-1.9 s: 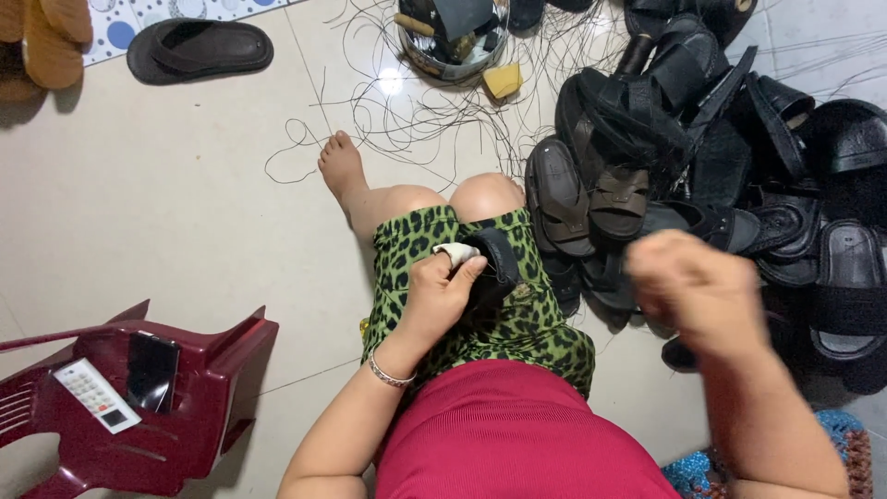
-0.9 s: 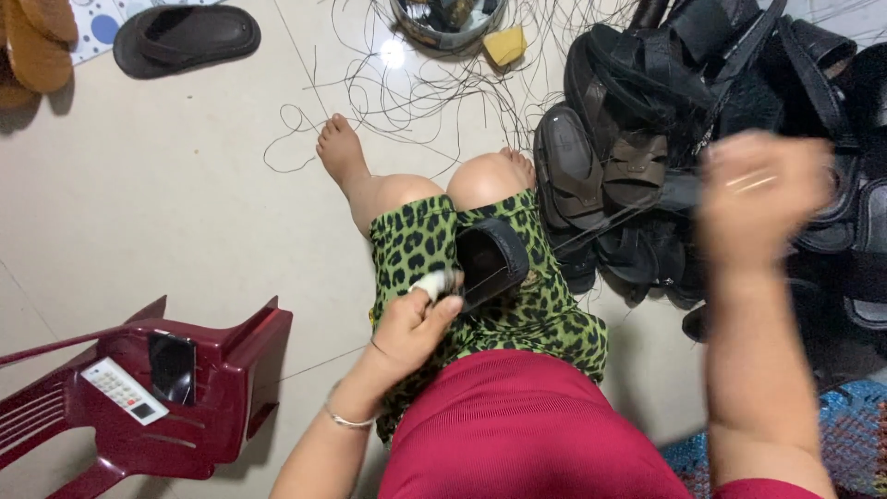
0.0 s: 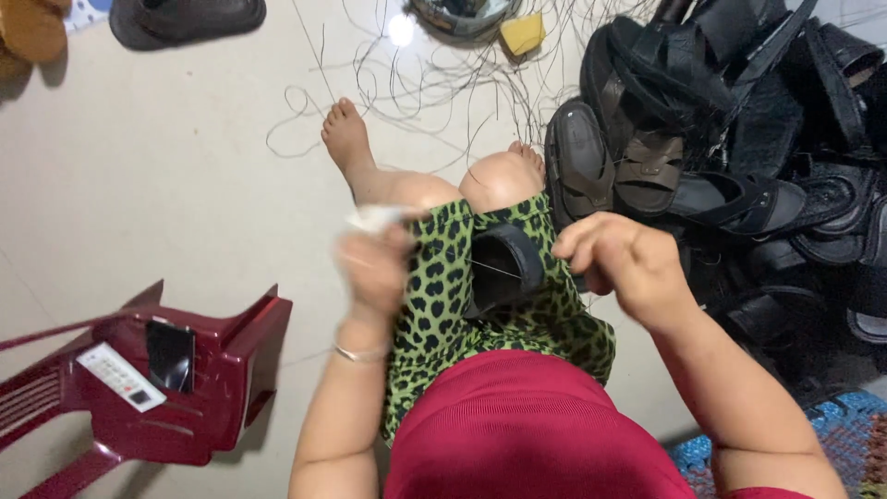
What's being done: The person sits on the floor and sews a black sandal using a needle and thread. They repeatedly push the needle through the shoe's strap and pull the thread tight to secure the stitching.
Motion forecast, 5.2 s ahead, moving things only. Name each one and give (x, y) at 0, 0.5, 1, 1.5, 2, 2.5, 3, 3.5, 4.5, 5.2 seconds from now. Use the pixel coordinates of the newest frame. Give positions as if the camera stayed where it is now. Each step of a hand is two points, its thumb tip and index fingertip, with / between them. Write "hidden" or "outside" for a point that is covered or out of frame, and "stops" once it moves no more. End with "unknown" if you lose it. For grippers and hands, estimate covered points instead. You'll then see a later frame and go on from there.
black sandal with partly stitched sole: (504, 268) (504, 268) (522, 259) (519, 258) (516, 252) (530, 263) (520, 263) (510, 265) stops
wooden-handled sewing awl: (635, 243) (563, 264) (557, 270) (539, 265) (539, 270) (604, 279) (615, 267) hidden hidden (607, 209)
black sewing thread: (492, 269) (396, 273) (512, 275) hidden hidden hidden hidden hidden hidden hidden
left hand: (364, 208)/(408, 218) (283, 239)/(268, 247) (534, 300)/(517, 219) (532, 289)/(514, 231) (516, 270)/(515, 262) (522, 273)/(517, 249) (505, 268)/(490, 262) (500, 322)/(526, 302) (510, 323)/(485, 334) (503, 271)/(476, 300)
right hand: (594, 238)/(577, 274) (590, 297)/(552, 258) (585, 296)/(549, 265) (546, 268)/(550, 257) (561, 278)/(540, 252) (593, 290)/(583, 292) (584, 277)/(584, 302) (530, 322)/(515, 313) (594, 244)/(593, 214) (587, 201)/(583, 249)

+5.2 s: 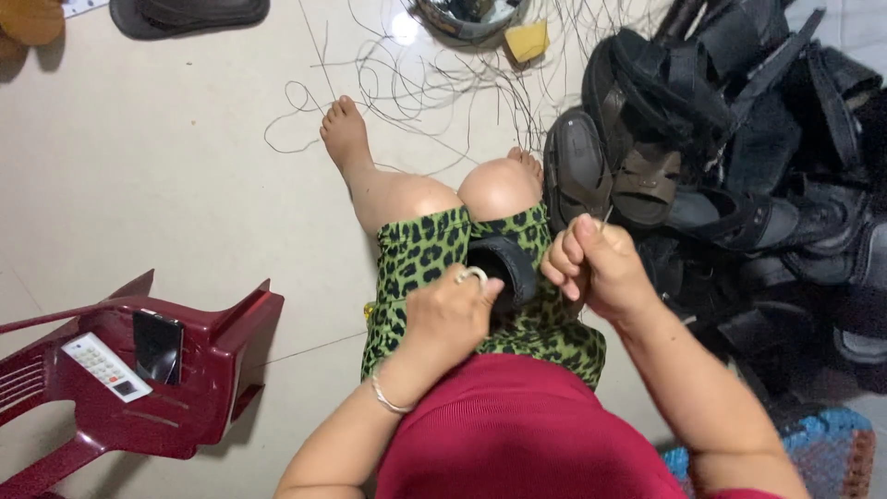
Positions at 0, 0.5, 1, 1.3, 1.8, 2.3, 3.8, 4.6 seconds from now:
wooden-handled sewing awl: (603, 226) (574, 258) (547, 288) (549, 284) (527, 281) (537, 282) hidden hidden
black sewing thread: hidden (368, 274) (501, 290) (504, 289) (510, 287) hidden hidden (343, 262)
left hand: (498, 283)/(469, 311) (311, 257)/(305, 265) (521, 313)/(495, 240) (533, 304)/(504, 241) (504, 295)/(493, 296) (519, 296)/(510, 306) (299, 242)/(348, 233) (297, 250)/(293, 261)
right hand: (584, 217)/(578, 265) (598, 291)/(575, 229) (578, 308)/(541, 282) (580, 305)/(544, 277) (545, 283)/(538, 265) (591, 298)/(561, 283) (558, 315)/(546, 319) (592, 292)/(557, 239)

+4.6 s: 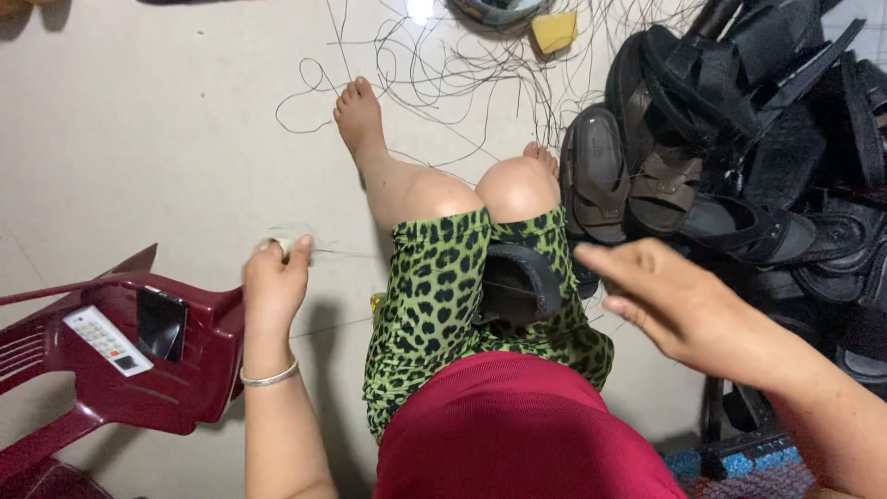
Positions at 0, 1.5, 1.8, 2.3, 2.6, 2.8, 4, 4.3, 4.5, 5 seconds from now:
black sandal with partly stitched sole: (518, 284) (518, 284) (523, 271) (520, 276) (530, 289) (538, 289) (515, 284) stops
wooden-handled sewing awl: hidden hidden (546, 291) (547, 292) (595, 299) (628, 304) (781, 235) (813, 221) (804, 223) (594, 296)
black sewing thread: (353, 255) hidden (531, 294) (537, 292) (540, 291) (537, 295) (511, 325) (382, 287) (496, 293) (389, 259)
left hand: (307, 240)/(303, 252) (532, 336)/(532, 307) (530, 309)/(503, 315) (509, 305)/(510, 282) (509, 290)/(509, 258) (524, 282)/(528, 256) (485, 351)/(492, 323) (299, 252)/(303, 245) (392, 279)/(396, 252) (356, 250)/(341, 279)
right hand: (613, 305)/(580, 249) (560, 290)/(573, 289) (557, 293)/(565, 289) (564, 297)/(560, 287) (671, 314)/(626, 286) (604, 312)/(591, 304) (537, 316)/(530, 309) (793, 194)/(788, 205) (778, 206)/(788, 187) (569, 303)/(551, 277)

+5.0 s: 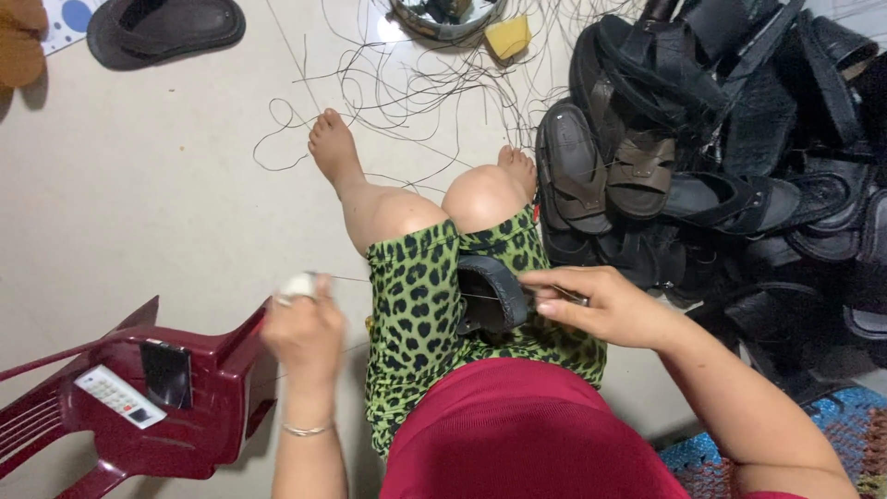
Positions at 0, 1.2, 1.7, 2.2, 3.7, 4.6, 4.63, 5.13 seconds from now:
black flip-flop with grey footbed: (732, 201) (732, 201) (748, 200) (701, 227) (633, 241) stops
black wide-strap slide sandal: (812, 194) (812, 194) (812, 194) (812, 194) (660, 240) (608, 247) (609, 246) (642, 260)
left hand: (333, 279)/(323, 309) (404, 317)/(420, 306) (416, 335)/(435, 331) (426, 325)/(445, 325) (431, 334)/(461, 323) (410, 340)/(455, 322) stops
right hand: (542, 305)/(523, 281) (583, 205)/(578, 232) (737, 206)/(764, 206) (624, 247)/(619, 265) (689, 278)/(700, 293) (654, 271)/(637, 269) (656, 268)/(637, 270) (695, 244)/(674, 269)

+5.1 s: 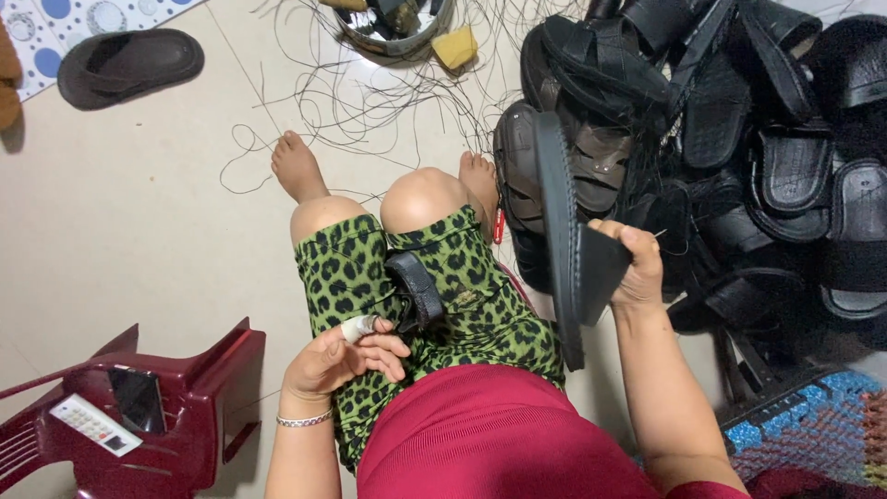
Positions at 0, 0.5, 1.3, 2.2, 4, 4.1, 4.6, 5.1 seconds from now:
black sandal with partly stitched sole: (414, 288) (414, 288) (414, 288) (423, 282) (352, 315) (352, 315) (403, 320) (414, 311)
wooden-handled sewing awl: hidden hidden hidden (445, 279) (423, 295) (410, 286) (458, 342) (452, 338)
black sewing thread: hidden hidden hidden (352, 211) (443, 292) (443, 300) (445, 356) (440, 347)
black wide-strap slide sandal: (575, 249) (549, 249) hidden (725, 195) stops
left hand: (341, 343)/(392, 324) (339, 343)/(392, 323) (363, 338)/(406, 323) (435, 316)/(403, 253) (205, 270)/(204, 276) (226, 279)/(216, 270) (433, 372)/(411, 381) (419, 362)/(423, 352)
right hand: (627, 229)/(611, 257) (601, 237)/(596, 268) (799, 198)/(827, 181) (469, 280)/(443, 275) (468, 275)/(452, 244) (424, 299)/(413, 269) (490, 350)/(477, 344) (474, 343)/(466, 332)

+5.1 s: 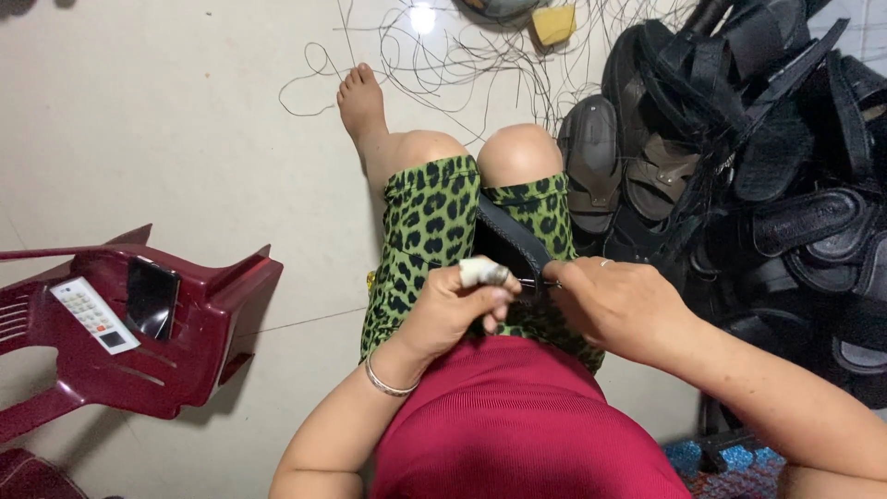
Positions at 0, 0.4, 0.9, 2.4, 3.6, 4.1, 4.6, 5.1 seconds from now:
black sandal with partly stitched sole: (511, 247) (511, 253) (511, 265) (504, 224) (521, 251) (508, 248) (511, 243) (514, 251)
wooden-handled sewing awl: (541, 283) (566, 309) (603, 349) hidden (558, 281) (537, 280) (539, 276) (604, 318)
left hand: (504, 298)/(511, 290) (502, 279)/(509, 258) (488, 271)/(472, 295) (497, 275)/(500, 264) (543, 302)/(513, 230) (508, 284)/(501, 285) (524, 293)/(515, 303) (498, 276)/(502, 264)
right hand: (564, 292)/(558, 278) (642, 326)/(587, 278) (573, 352)/(580, 370) (575, 275)/(566, 286) (596, 309)/(557, 275) (555, 289)/(555, 268) (578, 303)/(550, 275) (575, 325)/(584, 351)

